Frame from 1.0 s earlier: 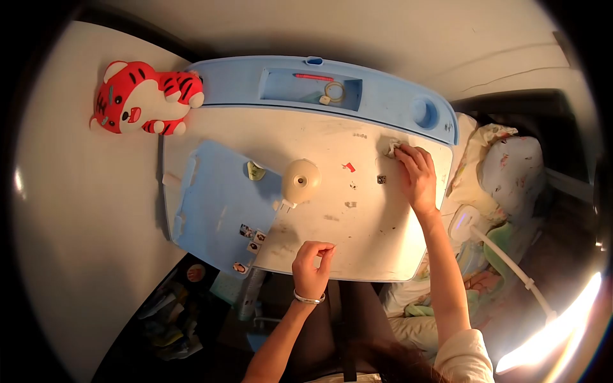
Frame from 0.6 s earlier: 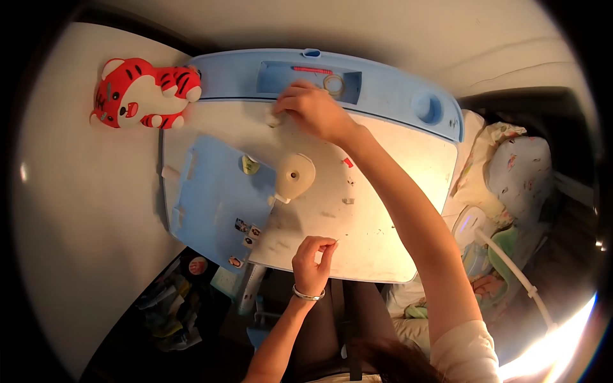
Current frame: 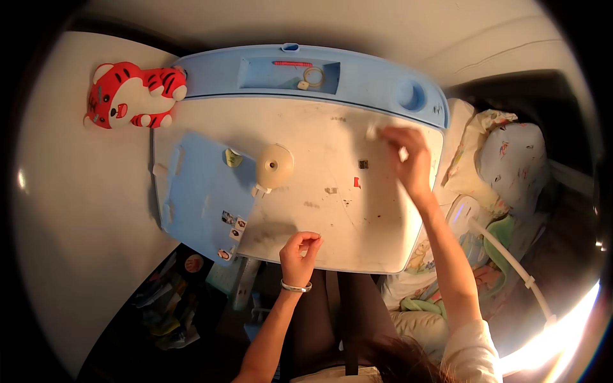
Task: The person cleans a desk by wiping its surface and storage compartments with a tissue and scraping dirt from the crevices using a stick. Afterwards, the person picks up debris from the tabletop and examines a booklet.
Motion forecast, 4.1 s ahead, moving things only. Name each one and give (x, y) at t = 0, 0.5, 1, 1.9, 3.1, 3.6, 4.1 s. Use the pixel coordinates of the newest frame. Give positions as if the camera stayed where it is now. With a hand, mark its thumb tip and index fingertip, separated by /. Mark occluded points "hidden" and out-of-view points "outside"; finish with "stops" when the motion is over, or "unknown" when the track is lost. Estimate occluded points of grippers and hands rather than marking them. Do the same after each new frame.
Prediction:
crumpled white tissue: (374, 132) (345, 197) (329, 203) (379, 198) (283, 281) (343, 226) (297, 237)
thin small stick: (317, 238) (314, 245) (310, 298) hidden hidden hidden hidden
red paper scrap: (356, 182) (350, 216) (331, 244) (299, 290) (299, 290) (299, 290) hidden
black waste bin with rolled green posters: (235, 278) (235, 278) (235, 278) (235, 278) (276, 276) (287, 275) (290, 276)
left hand: (319, 239)/(315, 238) (315, 245)/(313, 243) (303, 293)/(302, 288) (272, 276)/(274, 274) (304, 265)/(305, 258) (306, 263)/(307, 258) (313, 263)/(315, 258)
right hand: (390, 150)/(381, 137) (370, 205)/(358, 191) (351, 210)/(338, 203) (388, 211)/(384, 201) (307, 279)/(290, 277) (356, 239)/(349, 230) (322, 247)/(305, 241)

